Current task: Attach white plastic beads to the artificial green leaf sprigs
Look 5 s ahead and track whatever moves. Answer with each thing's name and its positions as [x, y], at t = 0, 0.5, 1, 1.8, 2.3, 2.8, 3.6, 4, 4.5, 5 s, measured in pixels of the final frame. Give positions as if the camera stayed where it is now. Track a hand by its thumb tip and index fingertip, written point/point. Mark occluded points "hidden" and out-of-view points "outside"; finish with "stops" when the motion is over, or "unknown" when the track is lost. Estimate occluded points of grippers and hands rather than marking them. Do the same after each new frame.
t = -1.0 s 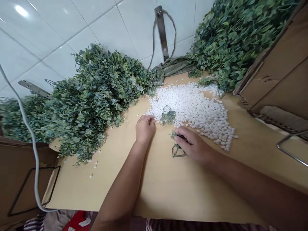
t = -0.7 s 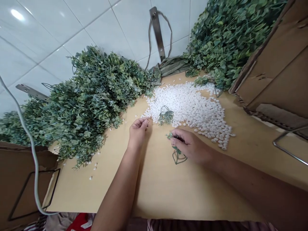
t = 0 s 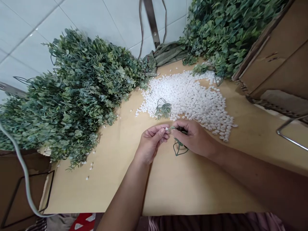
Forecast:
pale green leaf sprig with looped stem: [163, 109] [163, 109] [163, 109] [163, 109] [163, 109] [163, 109] [163, 109] [163, 109] [163, 109] [170, 114]
white plastic bead: [167, 129] [160, 126] [163, 131] [165, 132] [166, 132] [167, 131] hidden hidden hidden hidden
left hand: [169, 130]/[169, 128] [164, 128]/[160, 125] [168, 133]/[163, 129] [170, 133]/[167, 129] [171, 133]/[167, 129] [171, 134]/[168, 129] [171, 133]/[168, 130] [171, 131]/[168, 127] [163, 121]/[158, 115] [157, 120]/[159, 117]

